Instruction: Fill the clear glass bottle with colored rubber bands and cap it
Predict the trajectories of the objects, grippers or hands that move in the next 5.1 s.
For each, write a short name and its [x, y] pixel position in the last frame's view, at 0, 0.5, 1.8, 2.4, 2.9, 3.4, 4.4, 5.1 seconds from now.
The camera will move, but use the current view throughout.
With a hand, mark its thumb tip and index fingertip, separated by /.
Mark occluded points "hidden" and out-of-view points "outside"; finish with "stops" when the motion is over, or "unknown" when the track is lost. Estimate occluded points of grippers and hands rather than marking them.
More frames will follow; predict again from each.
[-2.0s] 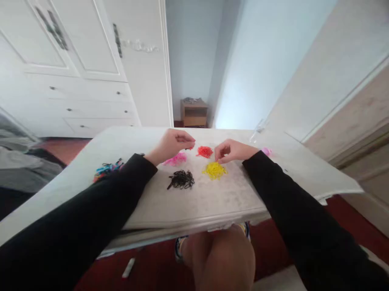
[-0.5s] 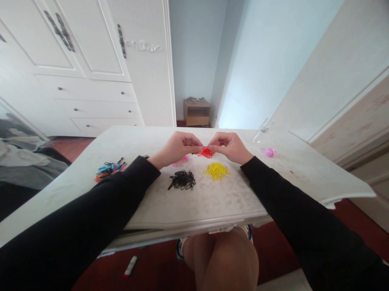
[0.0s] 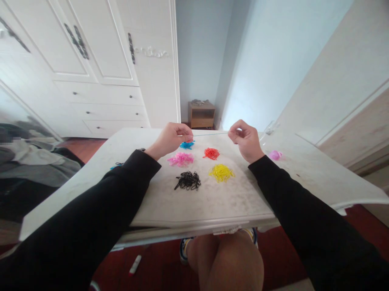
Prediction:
blue rubber band: [210, 133] [186, 136] hidden hidden hidden hidden hidden hidden
red rubber band: hidden hidden hidden hidden [205, 147] [209, 143] [215, 136] [218, 151]
left hand: [195, 140]/[193, 141] [184, 137]/[183, 137] [176, 144]/[185, 140] [202, 142]/[204, 136] [206, 145]/[206, 141] [207, 146]/[205, 143] [203, 146]/[200, 147] [205, 148]/[200, 142]
right hand: [223, 135]/[230, 136] [219, 138]/[223, 139] [217, 144]/[220, 145] [204, 151]/[208, 147] [204, 149]/[207, 151] [211, 140]/[215, 143] [225, 128]/[230, 133] [218, 151]/[221, 152]

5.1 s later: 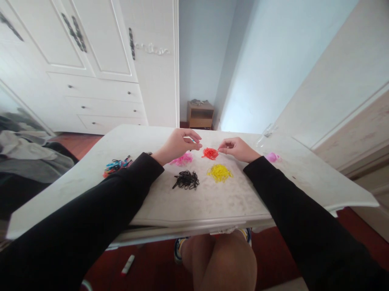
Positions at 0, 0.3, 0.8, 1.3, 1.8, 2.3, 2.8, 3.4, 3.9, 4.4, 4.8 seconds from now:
black rubber band: hidden hidden [207, 148] [208, 146] [207, 147] [208, 147] [208, 136] [193, 172] hidden hidden hidden
left hand: [204, 148]/[200, 142] [204, 147]/[200, 141] [209, 146]/[206, 139] [206, 139]/[203, 139] [209, 148]/[204, 147] [207, 148]/[203, 148] [197, 137]/[192, 135] [193, 172]/[190, 171] [195, 166]/[187, 167] [183, 125]/[177, 130] [124, 160]/[120, 159]
right hand: [217, 152]/[220, 152] [217, 147]/[219, 146] [207, 154]/[207, 152] [210, 149]/[211, 150] [209, 151]/[210, 153] [210, 149]/[212, 151] [218, 138]/[222, 142] [215, 143]/[218, 145] [216, 144]/[218, 146] [219, 142]/[221, 146] [217, 144]/[218, 149]

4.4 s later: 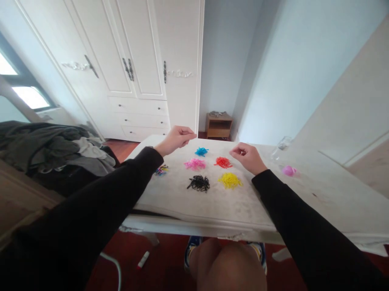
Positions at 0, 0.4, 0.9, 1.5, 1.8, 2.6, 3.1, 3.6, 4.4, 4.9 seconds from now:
left hand: [199, 137]/[194, 140] [154, 162]/[150, 161] [153, 163]/[150, 163] [153, 162]/[152, 159] [148, 162]/[147, 161] [141, 163]/[145, 161] [142, 163]/[144, 161] [139, 171]/[140, 169] [145, 162]/[143, 164] [181, 156]/[178, 154]

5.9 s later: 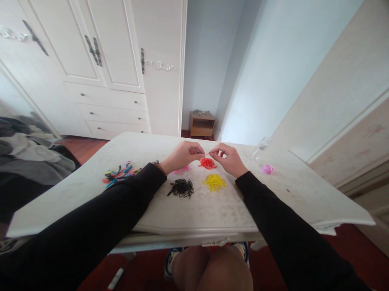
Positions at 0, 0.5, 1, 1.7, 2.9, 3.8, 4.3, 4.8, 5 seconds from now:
red rubber band: [207, 154] [205, 154] [217, 145] [211, 160] hidden hidden hidden hidden hidden
blue rubber band: hidden hidden hidden hidden [206, 155] [206, 154] [206, 151] [200, 147] [187, 143]
left hand: [206, 156]/[204, 156] [197, 156]/[198, 157] [197, 150]/[194, 151] [200, 149]/[198, 151] [208, 159]/[204, 157] [205, 159]/[204, 156] [202, 152]/[199, 153] [198, 148]/[196, 149] [186, 144]/[185, 146]
right hand: [209, 153]/[209, 155] [210, 153]/[212, 156] [219, 147]/[220, 149] [211, 158]/[214, 159] [204, 161]/[206, 158] [208, 155]/[210, 156] [212, 152]/[214, 154] [214, 149]/[216, 151] [216, 147]/[217, 149]

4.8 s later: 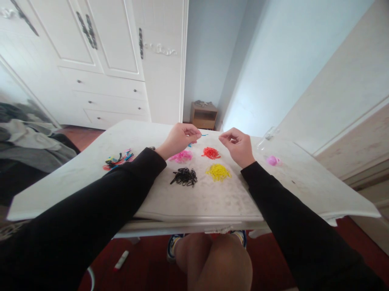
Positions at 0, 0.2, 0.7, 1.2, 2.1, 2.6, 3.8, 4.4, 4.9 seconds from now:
blue rubber band: [204, 135] [190, 131] [184, 137] hidden hidden hidden hidden hidden hidden
left hand: [202, 136]/[200, 137] [189, 133]/[187, 134] [185, 137]/[184, 140] [203, 143]/[201, 139] [207, 147]/[206, 144] [205, 147]/[204, 141] [193, 162]/[196, 163] [184, 157]/[195, 155] [189, 137]/[190, 136]
right hand: [219, 138]/[221, 140] [221, 136]/[222, 138] [219, 140]/[220, 142] [212, 145]/[214, 146] [212, 144]/[213, 147] [217, 140]/[219, 143] [221, 138]/[223, 141] stops

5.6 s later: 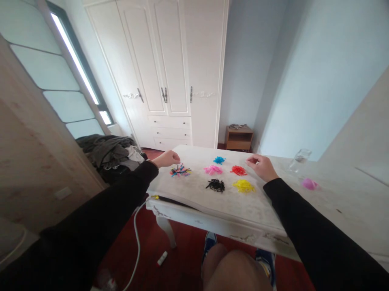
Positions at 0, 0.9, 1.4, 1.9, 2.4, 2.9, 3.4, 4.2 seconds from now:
small bunch of colored rubber bands: hidden [179, 165] [181, 162] [182, 162] [182, 163] [206, 157] [240, 160] [238, 157]
left hand: [181, 164]/[179, 164] [184, 162]/[182, 160] [182, 164]/[182, 161] [182, 165]/[183, 162] [184, 167]/[182, 163] [208, 160]/[206, 158] [242, 159]/[240, 157] [237, 158]/[235, 155]
right hand: [248, 162]/[249, 163] [248, 162]/[249, 164] [247, 163]/[248, 165] [247, 163]/[249, 165] [247, 164]/[249, 165] [245, 164]/[247, 166] [237, 165]/[238, 167] [241, 160]/[239, 165]

